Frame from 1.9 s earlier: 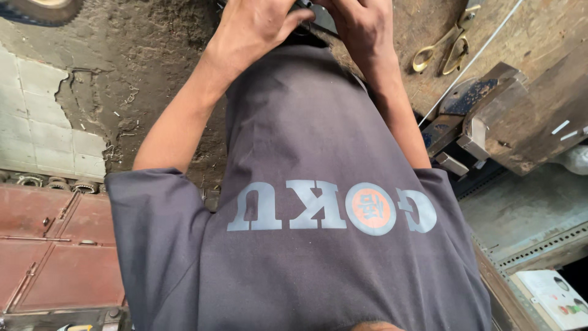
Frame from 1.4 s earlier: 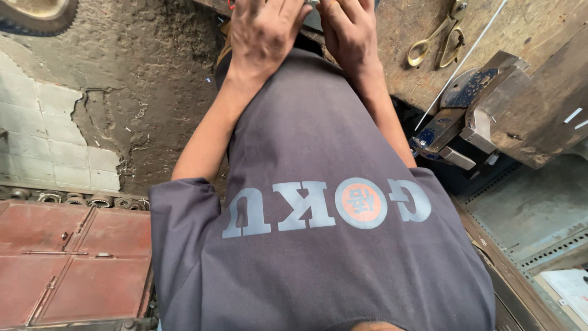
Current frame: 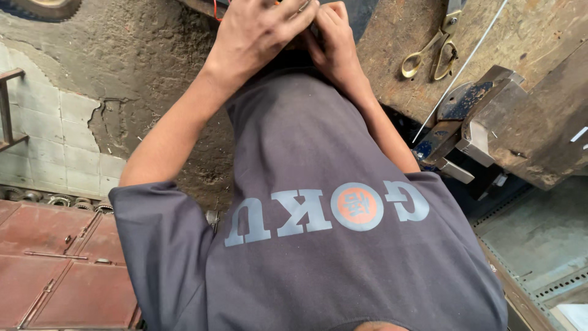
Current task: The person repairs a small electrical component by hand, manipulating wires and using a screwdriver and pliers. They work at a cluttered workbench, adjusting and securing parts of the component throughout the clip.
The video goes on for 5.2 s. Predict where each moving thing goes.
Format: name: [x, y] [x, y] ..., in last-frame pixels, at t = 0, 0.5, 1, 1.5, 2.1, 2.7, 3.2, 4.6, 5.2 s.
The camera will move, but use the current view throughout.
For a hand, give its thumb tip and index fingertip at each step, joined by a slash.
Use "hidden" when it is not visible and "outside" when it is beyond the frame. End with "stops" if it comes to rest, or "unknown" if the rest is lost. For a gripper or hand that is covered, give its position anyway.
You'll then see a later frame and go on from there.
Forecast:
small motor stator with copper coils and lead wires: hidden hidden hidden [276, 14] [274, 5] outside outside outside outside
short piece of white string: hidden hidden hidden hidden [281, 8] hidden hidden hidden outside
left hand: [288, 19]/[300, 4] [291, 14]/[294, 17] [279, 21]/[281, 21] [296, 30]/[296, 27] [280, 22]/[272, 19] [288, 13]/[289, 2] [292, 15]/[290, 8] [301, 26]/[303, 15] [290, 1]/outside
right hand: [301, 29]/[304, 16] [308, 19]/[308, 12] unknown

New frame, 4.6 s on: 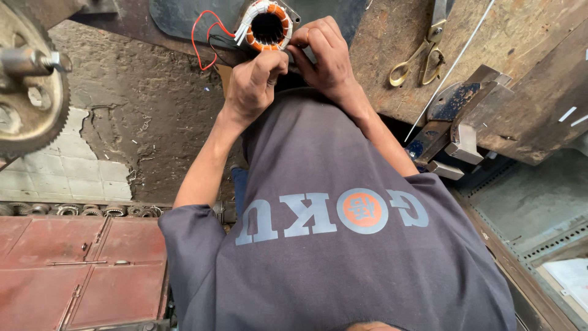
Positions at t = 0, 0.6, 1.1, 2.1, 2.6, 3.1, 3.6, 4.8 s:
small motor stator with copper coils and lead wires: [267, 27] [264, 5] outside [314, 28] [315, 29] [314, 26] [318, 37] [315, 49]
short piece of white string: hidden [276, 34] [297, 22] [331, 36] hidden hidden hidden hidden
left hand: [279, 66]/[279, 59] [266, 45]/[269, 41] [294, 40]/[300, 30] [327, 41]/[325, 28] [322, 42]/[320, 31] [326, 37]/[331, 22] [330, 37]/[335, 26] [345, 36]/[342, 20]
right hand: [290, 45]/[299, 41] [296, 35]/[292, 27] [306, 30]/[292, 18] [332, 40]/[330, 35] [332, 40]/[334, 36] [331, 36]/[329, 36] [330, 41]/[326, 39] [338, 39]/[333, 33]

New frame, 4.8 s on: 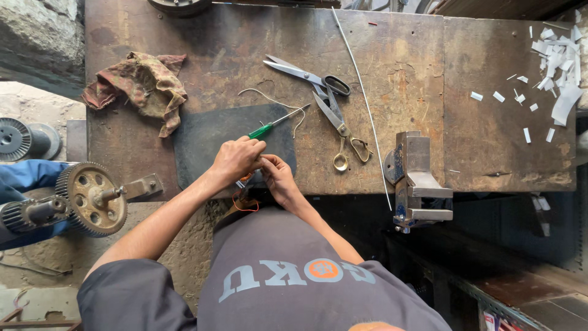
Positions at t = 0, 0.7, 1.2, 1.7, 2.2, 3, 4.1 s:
small motor stator with copper coils and lead wires: [248, 173] [253, 171] [253, 167] [249, 165] [247, 167] [244, 160] [234, 170]
left hand: [263, 159]/[256, 152] [259, 152]/[254, 145] [259, 147]/[261, 144] [255, 146]/[258, 142] [256, 143]/[259, 141] [262, 138]/[265, 134] [247, 159]/[254, 151]
right hand: [264, 160]/[260, 157] [260, 174]/[262, 160] [258, 172]/[261, 156] [256, 171]/[257, 157] [260, 168]/[261, 152] [255, 162]/[259, 145] [241, 163]/[250, 168]

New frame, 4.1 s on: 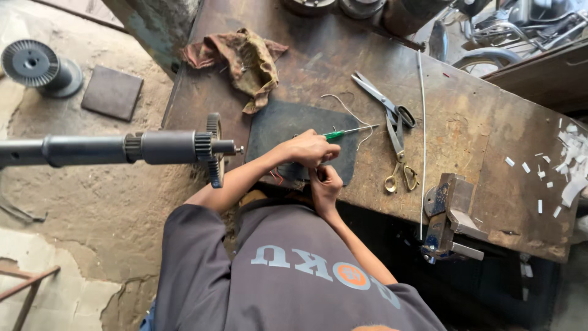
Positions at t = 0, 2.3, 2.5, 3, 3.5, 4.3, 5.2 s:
small motor stator with copper coils and lead wires: [311, 167] [311, 123] stops
brass-handled scissors: [401, 162] [401, 162] [401, 162] [391, 159] [391, 155] [342, 159] [304, 134]
right hand: [313, 164]/[319, 171] [374, 138]/[378, 115] [382, 158]/[393, 127] [379, 176]/[403, 147] [388, 142]/[399, 131] [334, 151]/[331, 151] [303, 141]/[306, 138]

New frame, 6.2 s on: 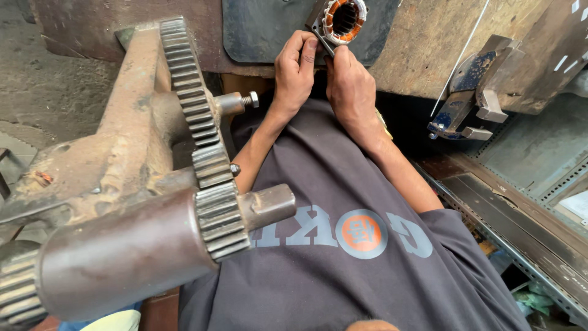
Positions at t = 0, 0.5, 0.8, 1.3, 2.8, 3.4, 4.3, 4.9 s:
small motor stator with copper coils and lead wires: [343, 18] [343, 18] [349, 19] outside stops
brass-handled scissors: [329, 49] [326, 45] [331, 43] outside [265, 53] stops
short piece of white string: hidden hidden hidden hidden hidden [282, 66] [271, 62] [262, 60]
left hand: [314, 37]/[315, 43] [314, 38]/[316, 44] [314, 37]/[316, 45] [350, 181]/[351, 152] [216, 94]/[221, 75] [268, 76]/[268, 66] [260, 71]/[255, 60] [242, 52]/[234, 50]
right hand: [330, 60]/[338, 61] [328, 59]/[338, 59] [331, 54]/[340, 53] outside [272, 64]/[266, 59] [296, 68]/[295, 63] [270, 69]/[266, 54] [288, 77]/[289, 99]

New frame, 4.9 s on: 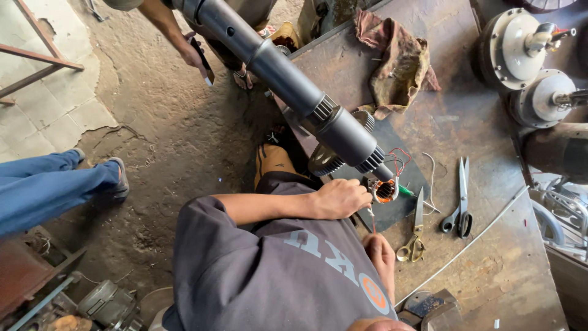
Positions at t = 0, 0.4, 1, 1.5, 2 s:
left hand: [368, 208]/[362, 203] [375, 189]/[367, 209] [382, 197]/[374, 214] [370, 198]/[357, 213] [372, 194]/[360, 209]
right hand: [379, 236]/[366, 245] [399, 247]/[383, 256] [408, 225]/[399, 234] [399, 219]/[380, 236] [404, 221]/[383, 236]

